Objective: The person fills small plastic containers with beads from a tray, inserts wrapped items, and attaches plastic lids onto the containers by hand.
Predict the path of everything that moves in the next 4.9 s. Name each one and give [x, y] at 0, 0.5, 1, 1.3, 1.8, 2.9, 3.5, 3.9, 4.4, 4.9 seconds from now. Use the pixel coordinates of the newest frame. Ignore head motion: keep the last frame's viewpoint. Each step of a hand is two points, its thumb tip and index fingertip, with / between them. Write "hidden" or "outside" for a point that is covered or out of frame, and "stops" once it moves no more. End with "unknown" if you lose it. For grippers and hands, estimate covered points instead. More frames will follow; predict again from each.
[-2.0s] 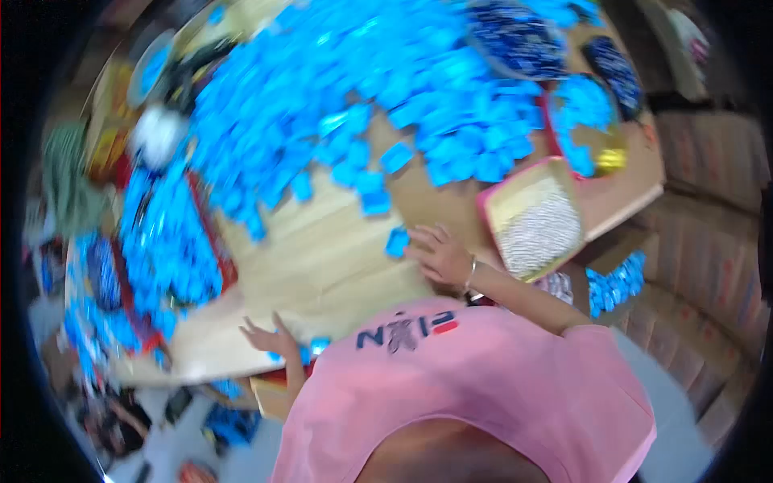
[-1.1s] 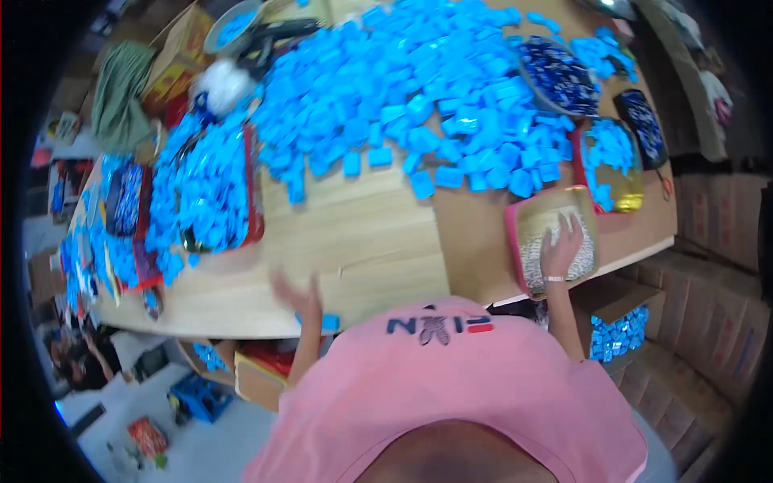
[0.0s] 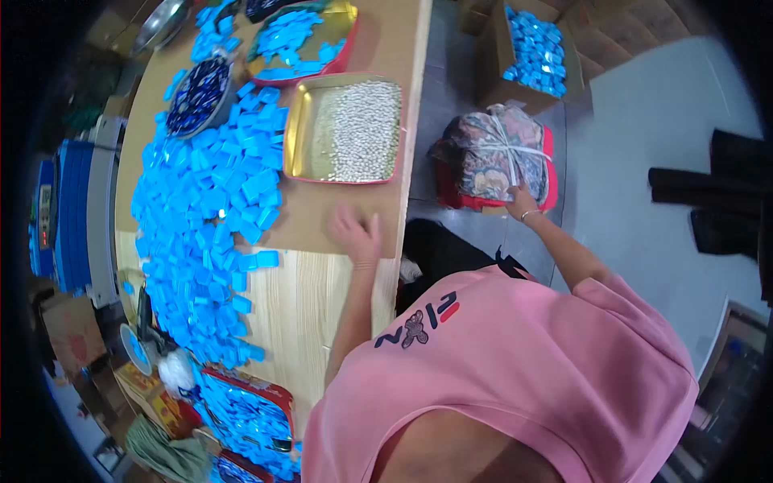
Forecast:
red stool with floral cushion: [498, 157] [499, 165] [494, 168] [465, 159] hidden hidden hidden hidden hidden hidden
small blue plastic container: hidden hidden hidden hidden hidden hidden hidden hidden [262, 203] [264, 222]
left hand: [370, 218]/[344, 205] [386, 217]/[362, 201] [386, 214]/[360, 203] [386, 216]/[360, 206] [383, 214]/[356, 204] [607, 73]/[723, 128] [570, 5]/[642, 12] [602, 80]/[656, 73] [371, 229]/[335, 242] [270, 209]/[251, 226]
right hand: [512, 203]/[509, 191] [536, 132]/[542, 121] [513, 152]/[516, 150] [468, 150]/[465, 139] [448, 96]/[442, 96] outside outside outside [372, 131]/[348, 131] [355, 123]/[337, 119]

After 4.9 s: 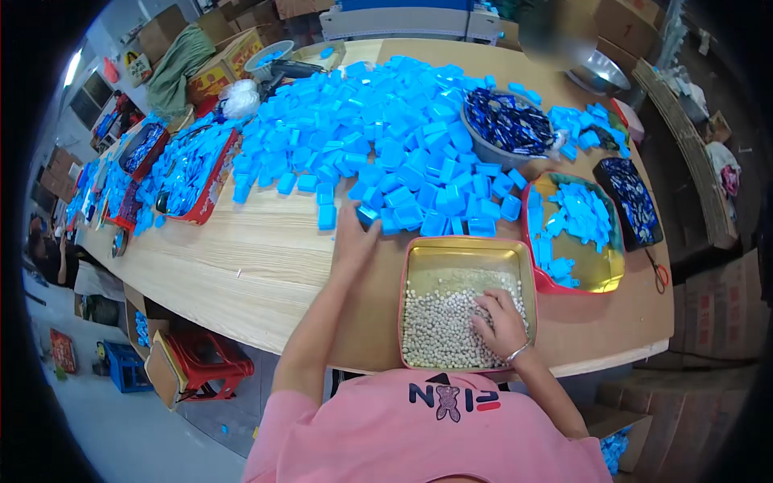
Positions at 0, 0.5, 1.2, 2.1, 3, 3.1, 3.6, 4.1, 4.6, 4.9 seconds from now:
small blue plastic container: [367, 216] [422, 318] [454, 331] [457, 336] [451, 323] [454, 325] [456, 326] [446, 311] stops
left hand: [378, 224]/[359, 202] [423, 321]/[423, 300] [442, 335]/[453, 316] [448, 336]/[466, 324] [452, 320]/[458, 312] [451, 317]/[458, 312] [449, 312]/[461, 310] [448, 315]/[452, 305] [443, 310]/[448, 300] [444, 309]/[448, 296]
right hand: [475, 321]/[480, 299] [473, 346]/[483, 322] [487, 331]/[485, 326] [483, 346]/[469, 327] [492, 338]/[488, 332] [490, 334]/[485, 326] [495, 337]/[489, 322] [490, 262]/[484, 252] [427, 170]/[429, 166] [358, 165]/[358, 165]

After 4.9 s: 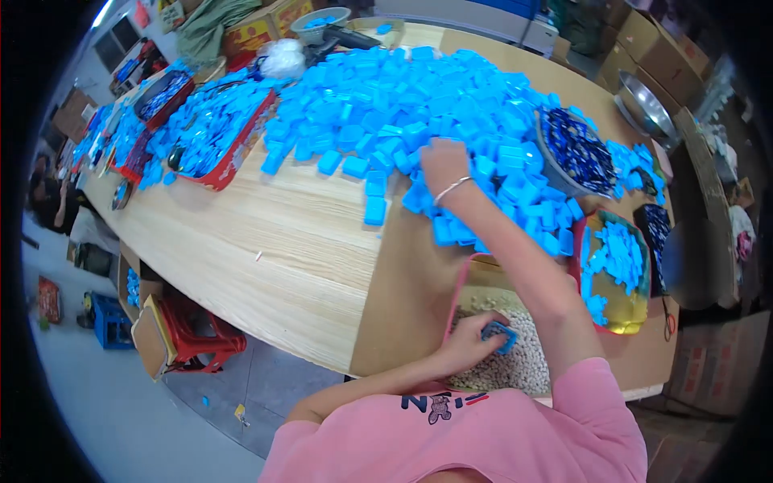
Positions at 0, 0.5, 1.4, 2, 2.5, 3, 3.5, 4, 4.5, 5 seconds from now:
small blue plastic container: [499, 337] [495, 329] [494, 325] [491, 324] [496, 329] [493, 329] [493, 326] [494, 322] [496, 316] [510, 343]
shallow blue plastic insert: hidden hidden hidden hidden hidden hidden hidden hidden [545, 216] [527, 349]
left hand: [501, 337]/[506, 324] [494, 333]/[499, 317] [493, 334]/[501, 315] [492, 333]/[499, 313] [494, 337]/[503, 316] [492, 335]/[500, 317] [490, 336]/[501, 317] [488, 340]/[501, 310] [491, 337]/[499, 305] [505, 364]/[518, 332]
right hand: [425, 162]/[425, 161] [392, 147]/[396, 141] [378, 148]/[378, 150] [372, 182]/[361, 179] [457, 190]/[444, 166] [441, 106]/[443, 96] [507, 166]/[514, 161] [479, 124]/[476, 119] [552, 226]/[546, 211] [528, 364]/[533, 337]

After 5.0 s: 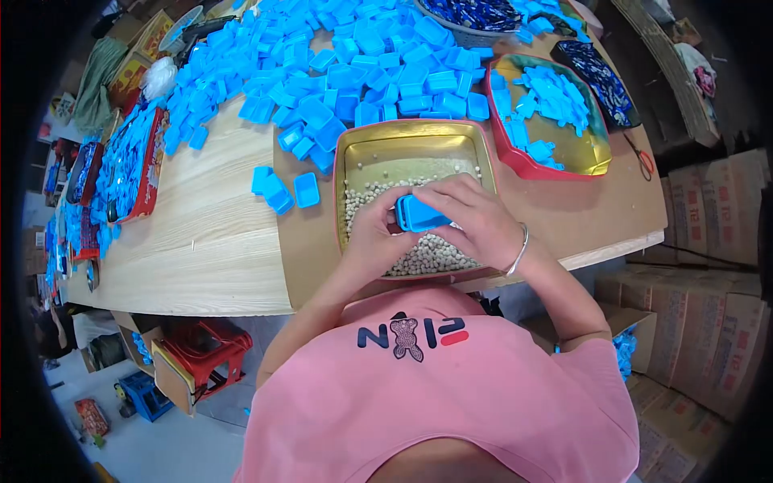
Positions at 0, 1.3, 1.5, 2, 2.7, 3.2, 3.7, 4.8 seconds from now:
red and gold octagonal tin: [548, 117] [548, 117] [548, 117] [548, 117] [548, 117] [548, 117] [548, 117] [611, 104]
black tray of dark blue wrapped items: [597, 85] [597, 85] [597, 85] [600, 83] [598, 79] [613, 97] [636, 103] [636, 103]
small blue plastic container: [413, 214] [405, 206] [388, 200] stops
shallow blue plastic insert: [424, 211] [405, 204] [389, 197] stops
heap of flat blue plastic lids: [546, 105] [546, 105] [546, 105] [546, 105] [546, 105] [546, 105] [546, 105] [525, 155]
left hand: [419, 240]/[418, 199] [399, 208]/[406, 186] [385, 205]/[390, 184] stops
right hand: [440, 230]/[419, 193] [524, 133]/[528, 134] [557, 121]/[559, 124] [628, 126]/[625, 137] [631, 144]/[624, 153] [638, 155]/[631, 165] [601, 149]/[606, 153] [649, 187]/[658, 161]

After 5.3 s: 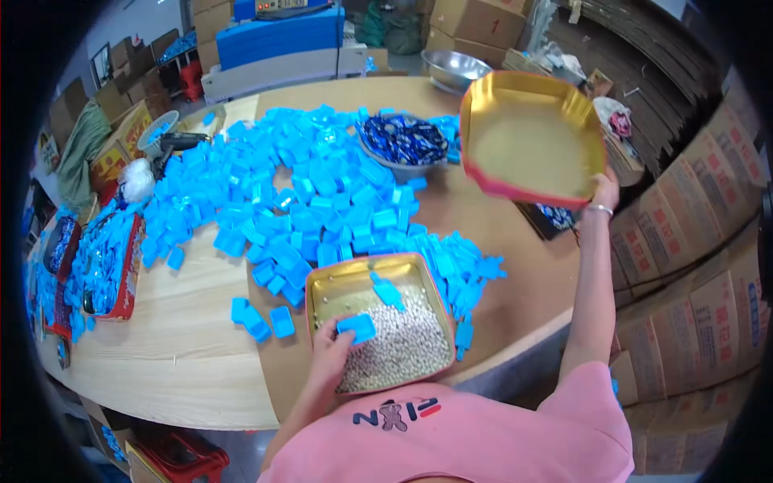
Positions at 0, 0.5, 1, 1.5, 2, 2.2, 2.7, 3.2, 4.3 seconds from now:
red and gold octagonal tin: [533, 138] [425, 102] [429, 112] stops
black tray of dark blue wrapped items: [550, 219] [550, 219] [535, 186] [505, 211] [481, 224] stops
small dark blue wrapped item: hidden hidden hidden hidden hidden hidden [487, 246] [449, 257] [357, 334]
right hand: [590, 175]/[591, 163] [451, 98]/[448, 108] [514, 177]/[522, 179] [492, 226]/[494, 226] [495, 247]/[494, 240] [485, 229]/[484, 223] [493, 236]/[490, 236] [462, 262]/[459, 256] [445, 293]/[449, 290]

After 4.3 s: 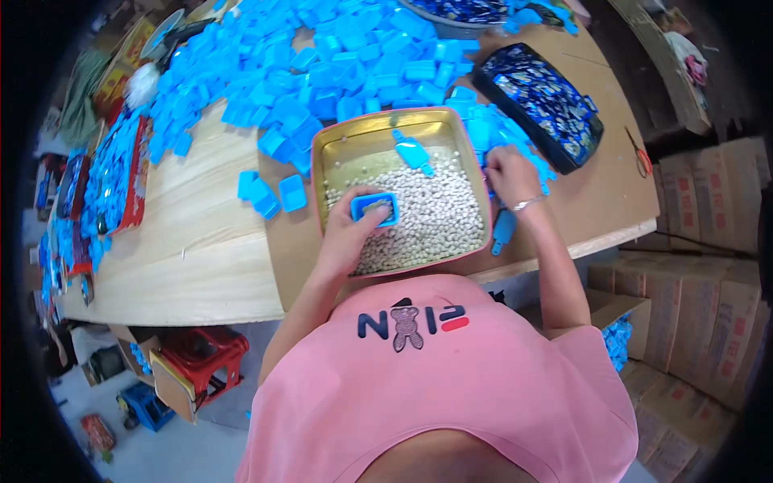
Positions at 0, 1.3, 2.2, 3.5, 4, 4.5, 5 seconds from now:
small blue plastic container: [374, 210] [384, 199] [359, 222] [360, 233] [366, 247] stops
shallow blue plastic insert: [374, 209] [383, 198] [358, 220] hidden hidden hidden hidden
blue plastic lid with tabs: [412, 153] [412, 153] [404, 150] [354, 233] [365, 245] stops
small dark blue wrapped item: [376, 209] [383, 198] [358, 220] hidden hidden hidden hidden
left hand: [381, 209]/[379, 190] [388, 213]/[382, 183] [373, 230]/[362, 200] [371, 257]/[360, 211] [377, 267]/[372, 219] [379, 271]/[372, 221] [368, 271]/[362, 221]
right hand: [489, 172]/[494, 169] [583, 86]/[584, 86] [411, 165]/[412, 150] [387, 249]/[370, 238] [392, 260]/[381, 254] [393, 261]/[383, 257] [385, 257]/[371, 224]

